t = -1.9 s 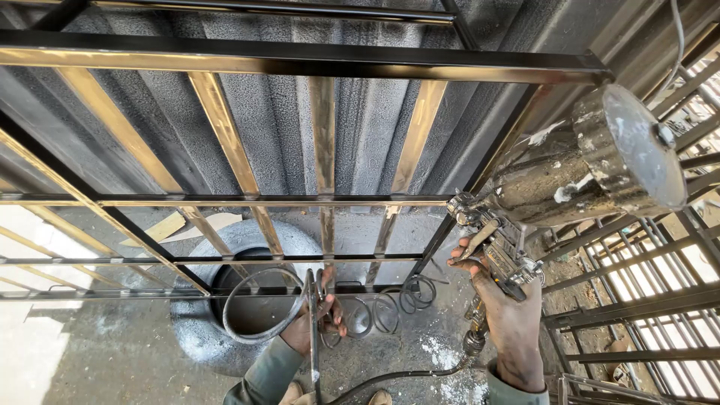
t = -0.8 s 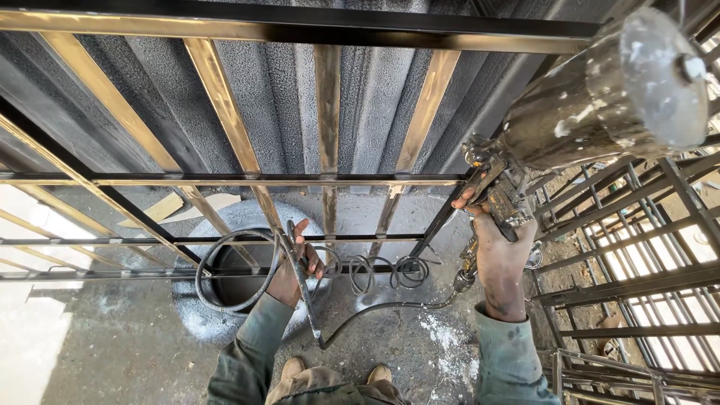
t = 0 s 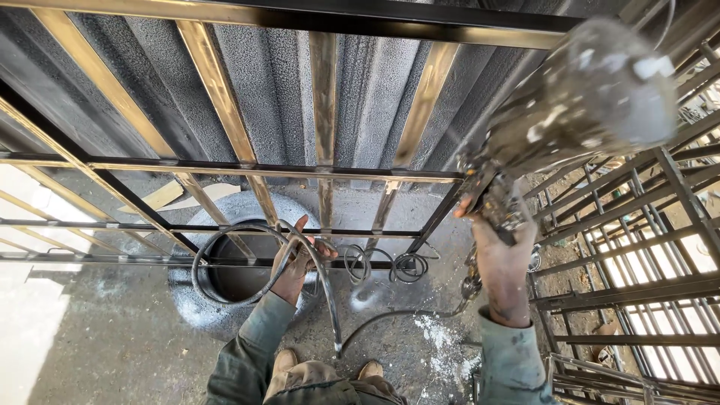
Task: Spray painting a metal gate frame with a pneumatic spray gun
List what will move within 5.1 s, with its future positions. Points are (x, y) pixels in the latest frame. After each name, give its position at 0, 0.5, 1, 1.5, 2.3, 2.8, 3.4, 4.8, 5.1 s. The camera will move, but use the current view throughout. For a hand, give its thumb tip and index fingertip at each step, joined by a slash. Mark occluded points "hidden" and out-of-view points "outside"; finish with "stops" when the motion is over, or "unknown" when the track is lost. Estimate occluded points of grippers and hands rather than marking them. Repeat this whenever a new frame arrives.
paint-spattered metal spray gun: (534, 129) (543, 148) (515, 164) (585, 139) (512, 162) (506, 168) (486, 195) (472, 182) (480, 185)
coiled black air hose: (304, 250) (307, 256) (329, 262) (332, 263) (325, 262) (294, 243) (280, 239) (297, 233) (287, 237)
left hand: (307, 240)/(307, 218) (318, 250)/(309, 224) (343, 252)/(333, 231) (349, 255)/(343, 245) (343, 250)/(335, 243) (310, 236)/(307, 230) (297, 236)/(294, 230) (316, 231)/(312, 225) (313, 236)/(307, 227)
right hand: (475, 222)/(484, 187) (483, 222)/(494, 188) (479, 238)/(481, 215) (499, 211)/(517, 177) (464, 235)/(466, 212) (433, 231)/(443, 206) (433, 262)/(445, 245) (431, 246)/(441, 225) (433, 251)/(443, 234)

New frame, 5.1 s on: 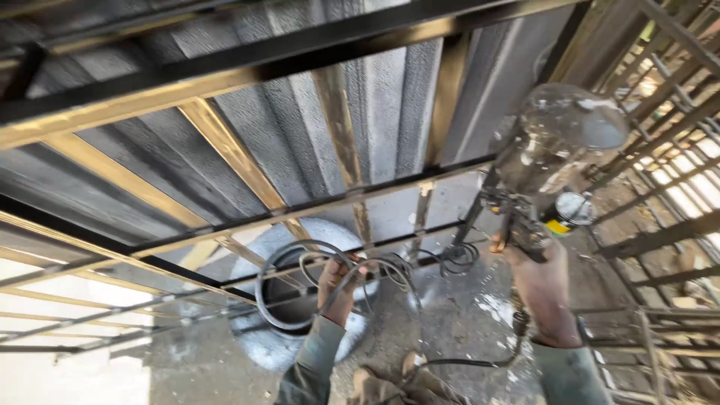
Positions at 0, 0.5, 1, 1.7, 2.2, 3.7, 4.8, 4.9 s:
paint-spattered metal spray gun: (534, 169) (569, 170) (527, 172) (435, 188) (384, 187) (326, 181) (357, 188) (348, 183)
coiled black air hose: (343, 276) (351, 276) (353, 276) (334, 270) (319, 290) (272, 307) (217, 303) (213, 303)
left hand: (368, 267)/(359, 259) (373, 272)/(363, 263) (367, 270)/(363, 262) (328, 277)/(351, 262) (341, 277)/(329, 266) (285, 283)/(271, 275) (232, 299)/(228, 285) (232, 293)/(228, 283)
right hand: (502, 252)/(508, 231) (526, 238)/(522, 227) (493, 247)/(494, 232) (419, 258)/(430, 246) (398, 258)/(389, 260) (347, 264)/(350, 232) (340, 268)/(345, 247) (332, 264)/(339, 245)

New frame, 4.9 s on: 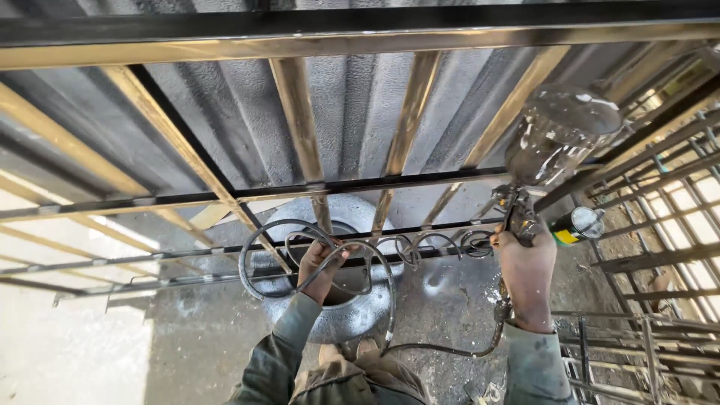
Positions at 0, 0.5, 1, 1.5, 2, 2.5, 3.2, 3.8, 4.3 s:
paint-spattered metal spray gun: (540, 160) (369, 159) (321, 177) (287, 178) (330, 207) (353, 229) (326, 239) (301, 237) (346, 230)
coiled black air hose: (328, 259) (260, 286) (206, 272) (171, 272) (173, 268) (171, 270) (168, 268) (167, 277) (175, 269)
left hand: (349, 252)/(343, 242) (278, 269)/(266, 263) (225, 263)/(218, 243) (191, 265)/(186, 255) (195, 262)/(190, 253) (197, 265)/(187, 254) (195, 262)/(188, 253) (199, 268)/(189, 257) (205, 262)/(201, 251)
right hand: (501, 235)/(508, 218) (380, 243)/(371, 228) (310, 260)/(305, 243) (265, 268)/(275, 239) (294, 278)/(307, 254) (309, 288)/(312, 275) (281, 291)/(289, 278) (263, 297)/(272, 268) (292, 274)/(291, 246)

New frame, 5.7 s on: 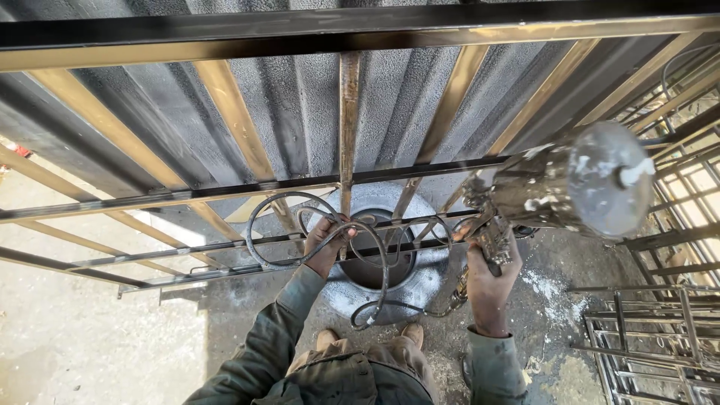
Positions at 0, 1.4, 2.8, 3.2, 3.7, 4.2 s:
paint-spattered metal spray gun: (534, 191) (528, 162) (604, 162) outside (609, 148) (687, 91)
coiled black air hose: (333, 233) (393, 241) (436, 232) (460, 216) (482, 228) (512, 244)
left hand: (353, 229)/(348, 219) (411, 233)/(402, 225) (455, 228)/(448, 217) (493, 212)/(485, 203) (501, 218)/(493, 212) (531, 231)/(520, 227)
right hand: (471, 252)/(484, 224) (498, 222)/(498, 197) (561, 222)/(566, 206) (641, 175)/(653, 150) (583, 211)/(582, 190) (641, 162)/(648, 135)

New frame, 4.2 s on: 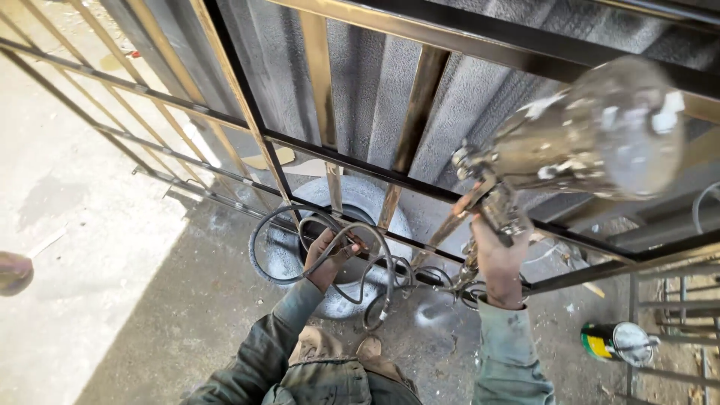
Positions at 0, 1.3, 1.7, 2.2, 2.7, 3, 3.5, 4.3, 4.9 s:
paint-spattered metal spray gun: (534, 152) (551, 148) (469, 191) (510, 188) (378, 198) (362, 153) (305, 149) (328, 166) (421, 227)
coiled black air hose: (332, 245) (333, 248) (331, 254) (333, 255) (309, 240) (289, 217) (262, 205) (268, 203) (258, 208)
left hand: (358, 244)/(353, 236) (359, 241)/(353, 232) (356, 241)/(350, 232) (358, 245)/(352, 234) (337, 231)/(335, 216) (323, 213)/(321, 194) (297, 207)/(300, 183) (287, 206)/(289, 199) (271, 210)/(272, 201)
right hand: (469, 215)/(477, 184) (471, 200)/(477, 182) (436, 251)/(435, 234) (451, 243)/(458, 221) (394, 243)/(408, 213) (389, 212)/(415, 169) (332, 184)/(351, 156) (335, 227)/(350, 200) (361, 252)/(374, 244)

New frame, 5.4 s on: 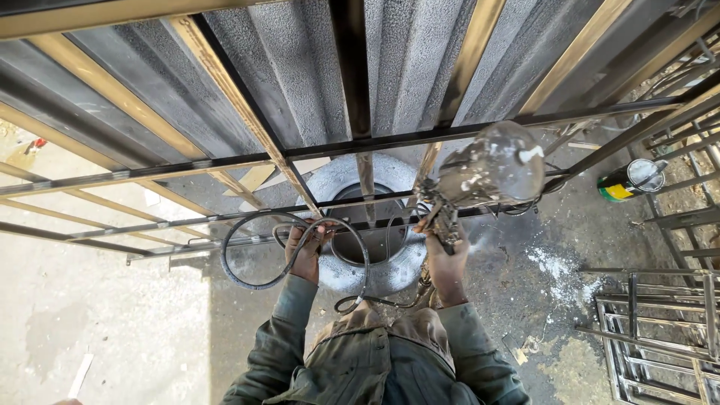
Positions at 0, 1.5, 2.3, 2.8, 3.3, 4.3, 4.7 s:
paint-spattered metal spray gun: (470, 180) (642, 167) (689, 166) outside (682, 155) outside (678, 112)
coiled black air hose: (306, 239) (400, 230) (503, 209) (534, 207) (522, 209) (498, 212) (500, 217)
left hand: (323, 227)/(317, 223) (420, 234)/(417, 225) (527, 206)/(519, 198) (555, 206)/(549, 200) (544, 203)/(535, 197) (521, 200)/(511, 198) (520, 208)/(511, 203)
right hand: (425, 236)/(430, 218) (565, 211)/(579, 203) (626, 217)/(638, 205) (702, 194)/outside (639, 220)/(649, 197) (669, 154)/(678, 129) (631, 185)/(639, 160)

